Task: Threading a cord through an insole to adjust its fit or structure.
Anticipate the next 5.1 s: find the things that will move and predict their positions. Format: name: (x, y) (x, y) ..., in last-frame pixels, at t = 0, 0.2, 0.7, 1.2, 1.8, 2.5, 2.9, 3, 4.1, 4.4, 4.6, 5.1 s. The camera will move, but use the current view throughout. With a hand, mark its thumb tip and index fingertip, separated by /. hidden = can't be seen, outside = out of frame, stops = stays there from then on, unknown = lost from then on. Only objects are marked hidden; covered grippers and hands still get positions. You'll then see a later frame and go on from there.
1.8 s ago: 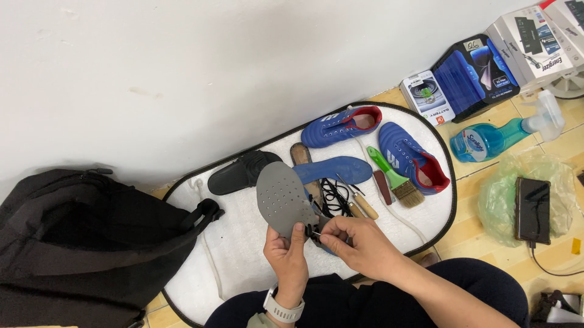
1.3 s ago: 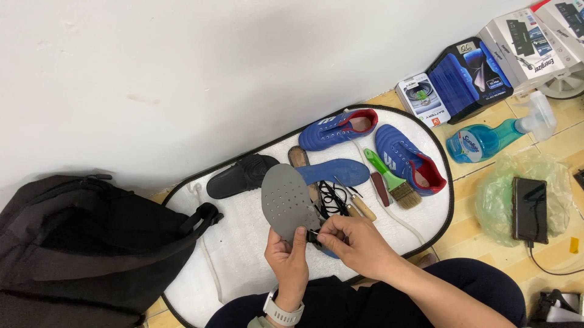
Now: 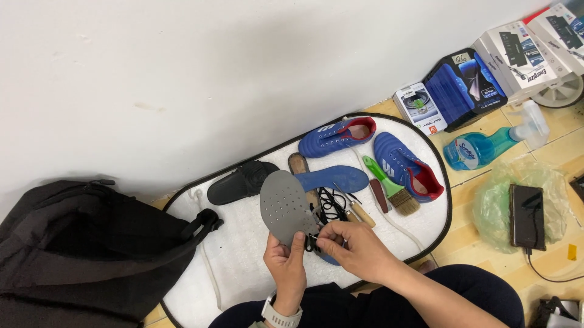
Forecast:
gray perforated insole: (287, 211) (289, 211) (286, 211) (287, 211) (280, 212) (284, 210) (266, 217) (265, 216) (282, 209) stops
thin metal awl: (316, 238) (316, 239) (316, 238) (316, 243) (320, 247) (318, 242) (305, 261) (301, 263) (308, 237) stops
black cord: (309, 242) (310, 244) (309, 245) (307, 245) (297, 239) (305, 242) (283, 228) (286, 229) (298, 239) stops
left hand: (300, 232)/(291, 217) (301, 232)/(292, 217) (300, 233)/(290, 218) (299, 231)/(290, 217) (291, 228)/(284, 212) (297, 231)/(288, 213) (274, 223)/(268, 214) (275, 224)/(267, 215) (292, 227)/(288, 209) stops
right hand: (318, 242)/(321, 249) (319, 242)/(323, 250) (318, 242)/(320, 247) (319, 246)/(323, 253) (322, 250)/(325, 256) (320, 245)/(322, 251) (309, 262)/(315, 268) (304, 263)/(311, 270) (313, 238)/(307, 246) (312, 238)/(307, 247) (311, 240)/(306, 249) (309, 238)/(309, 254)

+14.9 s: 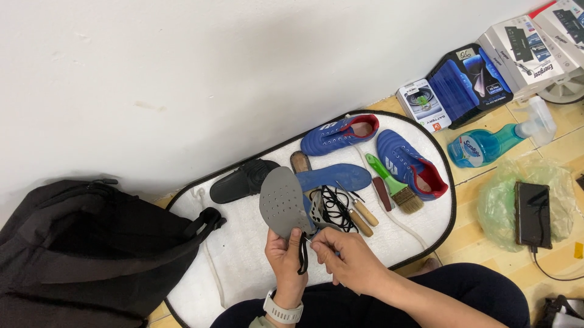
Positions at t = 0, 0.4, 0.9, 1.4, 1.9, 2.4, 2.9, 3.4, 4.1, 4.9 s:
gray perforated insole: (285, 208) (283, 207) (285, 208) (283, 208) (288, 208) (283, 207) (297, 208) stops
thin metal awl: (310, 241) (312, 239) (312, 238) (312, 241) (314, 237) (317, 243) (325, 219) (332, 229) (329, 227) (328, 235)
black cord: (303, 254) (305, 254) (307, 255) (308, 254) (312, 254) (310, 252) (323, 231) (323, 239) stops
left hand: (298, 228)/(290, 214) (296, 228)/(286, 213) (299, 229)/(289, 214) (296, 228)/(285, 213) (299, 230)/(290, 216) (296, 227)/(285, 211) (312, 226)/(300, 207) (311, 229)/(300, 211) (315, 230)/(303, 212) (307, 228)/(298, 212)
right hand: (315, 246)/(318, 258) (315, 244)/(316, 256) (315, 244)/(318, 254) (317, 246)/(318, 254) (318, 243)/(323, 253) (321, 246)/(325, 253) (329, 221)/(328, 230) (335, 232)/(337, 238) (333, 229)/(336, 236) (330, 235)/(336, 243)

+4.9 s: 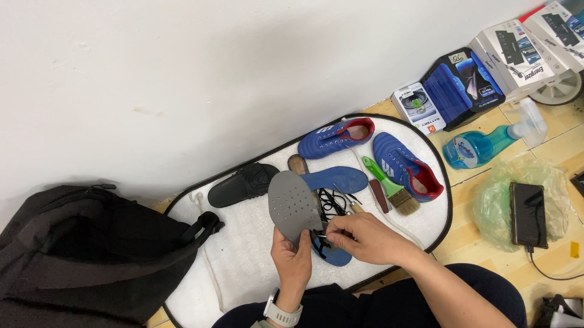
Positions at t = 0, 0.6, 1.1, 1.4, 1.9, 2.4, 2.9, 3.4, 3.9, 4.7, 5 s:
left hand: (305, 230)/(296, 214) (308, 233)/(298, 218) (307, 232)/(299, 218) (306, 231)/(296, 216) (307, 233)/(302, 223) (306, 231)/(298, 220) (308, 232)/(303, 225) (306, 231)/(300, 222) (308, 232)/(303, 223) stops

